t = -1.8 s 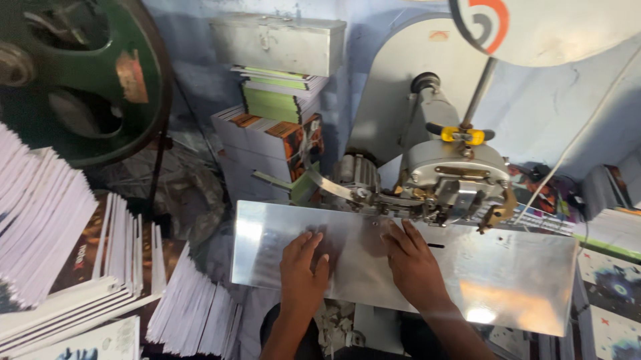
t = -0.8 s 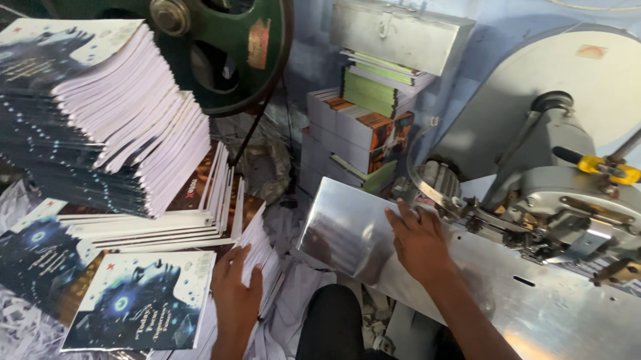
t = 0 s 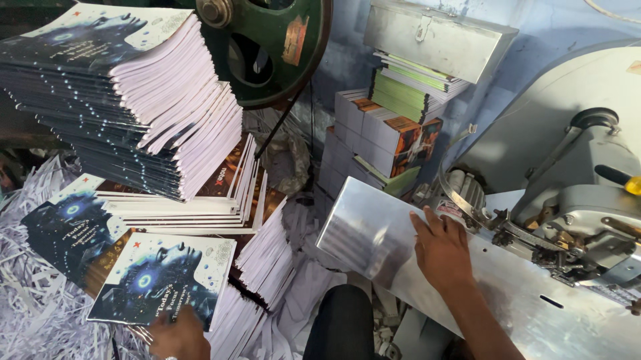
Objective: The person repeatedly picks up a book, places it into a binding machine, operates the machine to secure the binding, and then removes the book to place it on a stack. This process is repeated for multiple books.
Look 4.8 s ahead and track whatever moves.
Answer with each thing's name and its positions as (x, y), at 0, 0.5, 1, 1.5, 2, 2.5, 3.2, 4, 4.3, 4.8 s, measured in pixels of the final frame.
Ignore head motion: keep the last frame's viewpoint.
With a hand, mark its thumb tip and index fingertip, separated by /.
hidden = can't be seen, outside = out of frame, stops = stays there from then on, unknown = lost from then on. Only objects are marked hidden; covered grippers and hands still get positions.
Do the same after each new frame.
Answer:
blue face-cover notebook: (165, 280) (167, 275) (171, 280) (236, 283) (304, 288) (350, 242) (389, 237) (427, 257) (448, 254) (457, 255)
left hand: (190, 315)/(167, 311) (178, 301)/(184, 301) (190, 297)/(187, 291) (250, 310)/(248, 301) (312, 305)/(318, 296) (342, 278)/(339, 260) (354, 260)/(359, 249) (375, 201)/(381, 159) (397, 210)/(410, 185) (403, 212)/(414, 195)
right hand: (418, 241)/(413, 214) (419, 240)/(413, 213) (418, 241)/(413, 214) (418, 240)/(418, 212) (391, 257)/(395, 228) (394, 262)/(387, 248) (422, 268)/(416, 254) (465, 284)/(458, 267) (469, 283)/(461, 269) (471, 287)/(464, 272)

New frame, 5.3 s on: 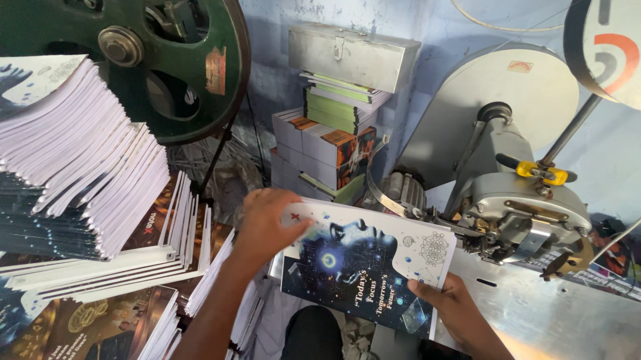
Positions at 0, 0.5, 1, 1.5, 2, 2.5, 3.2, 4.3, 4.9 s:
blue face-cover notebook: (366, 266) (361, 259) (335, 273) (301, 255) (287, 257) (280, 233) (303, 241) (327, 253) (347, 262)
left hand: (309, 223)/(299, 203) (291, 256)/(295, 237) (271, 274)/(276, 257) (247, 276)/(250, 254) (225, 271)/(233, 254) (171, 250)/(212, 244) (250, 205)/(251, 200) (292, 206)/(286, 205) (312, 214)/(294, 211)
right hand: (414, 285)/(407, 272) (413, 280)/(405, 267) (392, 282)/(393, 255) (385, 319)/(373, 277) (369, 303)/(359, 286) (346, 287)/(337, 274) (357, 245)/(351, 241) (383, 241)/(383, 246) (405, 250)/(409, 261)

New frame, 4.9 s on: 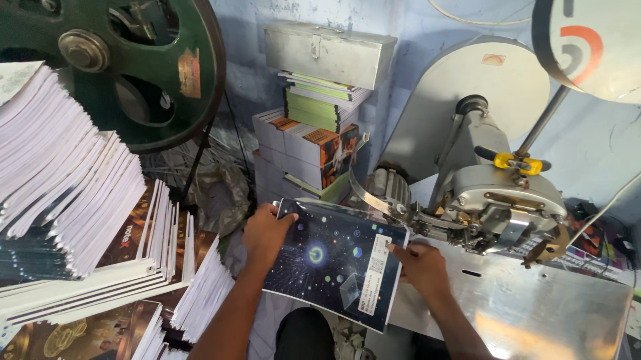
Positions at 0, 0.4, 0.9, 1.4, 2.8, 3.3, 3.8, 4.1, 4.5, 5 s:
blue face-cover notebook: (334, 263) (352, 270) (378, 276) (412, 287) (430, 286) (440, 288) (463, 294) (472, 296) stops
left hand: (296, 216)/(278, 215) (315, 221)/(297, 220) (339, 228)/(321, 226) (370, 236)/(352, 234) (387, 239)/(366, 234) (387, 251)/(388, 230) (406, 256)/(408, 236) (416, 258)/(418, 238) (421, 259)/(423, 238) (421, 259)/(422, 240)
right hand: (391, 248)/(396, 258) (415, 254)/(417, 261) (443, 260)/(446, 267) (476, 268)/(484, 284) (494, 275)/(501, 245) (505, 276)/(513, 248) (490, 269)/(495, 241) (495, 271)/(502, 244) (500, 273)/(506, 245) (500, 273)/(507, 245)

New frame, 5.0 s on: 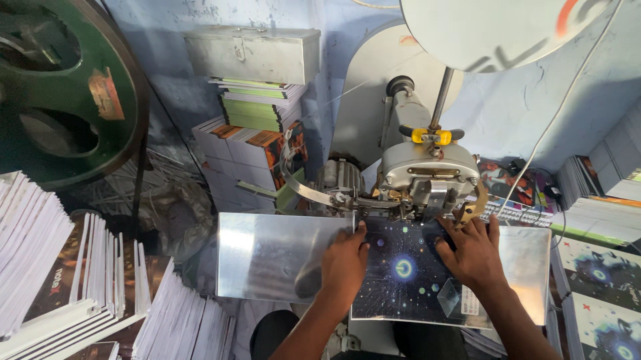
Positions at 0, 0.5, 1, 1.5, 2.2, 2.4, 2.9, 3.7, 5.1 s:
blue face-cover notebook: (421, 270) (435, 271) (453, 274) (465, 275) (470, 274) (471, 273) (474, 272) (532, 274) (567, 262)
left hand: (365, 244)/(364, 226) (377, 245)/(376, 224) (395, 248)/(395, 227) (402, 253)/(404, 229) (406, 252)/(405, 227) (405, 253)/(405, 228) (411, 259)/(407, 227) (416, 276)/(410, 237) (535, 278)/(526, 268)
right hand: (440, 243)/(443, 215) (439, 232)/(439, 217) (429, 230)/(430, 223) (440, 232)/(438, 220) (443, 231)/(445, 225) (443, 232)/(446, 228) (455, 248)/(455, 223) (530, 250)/(528, 215) (543, 280)/(556, 241)

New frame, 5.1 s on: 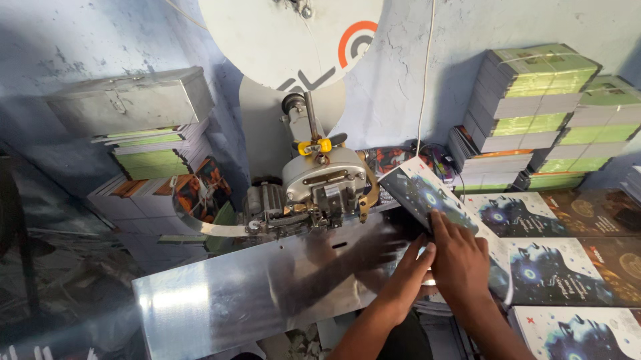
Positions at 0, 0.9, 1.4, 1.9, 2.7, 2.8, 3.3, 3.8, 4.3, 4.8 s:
blue face-cover notebook: (446, 225) (440, 230) (444, 235) (468, 234) (487, 243) (479, 241) (537, 267) (531, 272) stops
left hand: (428, 246)/(427, 237) (416, 249)/(415, 242) (414, 249)/(413, 243) (427, 254)/(416, 249) (414, 257)/(395, 237) (413, 257)/(395, 236) (411, 260)/(395, 239) (412, 263)/(396, 239) (372, 267)/(359, 242) (320, 277)/(306, 254)
right hand: (437, 245)/(437, 209) (441, 254)/(451, 234) (495, 262)/(489, 257) (504, 282)/(505, 269) (504, 276)/(509, 268) (493, 272)/(498, 266) (482, 260)/(488, 270) (455, 226)/(484, 206) (376, 247)/(384, 215) (331, 260)/(328, 240)

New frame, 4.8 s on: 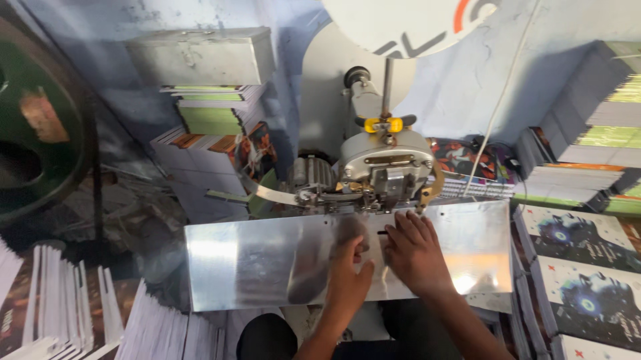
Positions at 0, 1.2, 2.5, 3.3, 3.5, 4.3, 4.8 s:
left hand: (372, 261)/(360, 236) (178, 268)/(150, 245) outside outside outside outside (59, 349)/(14, 313)
right hand: (387, 246)/(388, 225) (285, 245)/(287, 214) (281, 251)/(285, 216) (281, 250)/(285, 215) (261, 269)/(270, 232) outside (83, 257)/(79, 238)

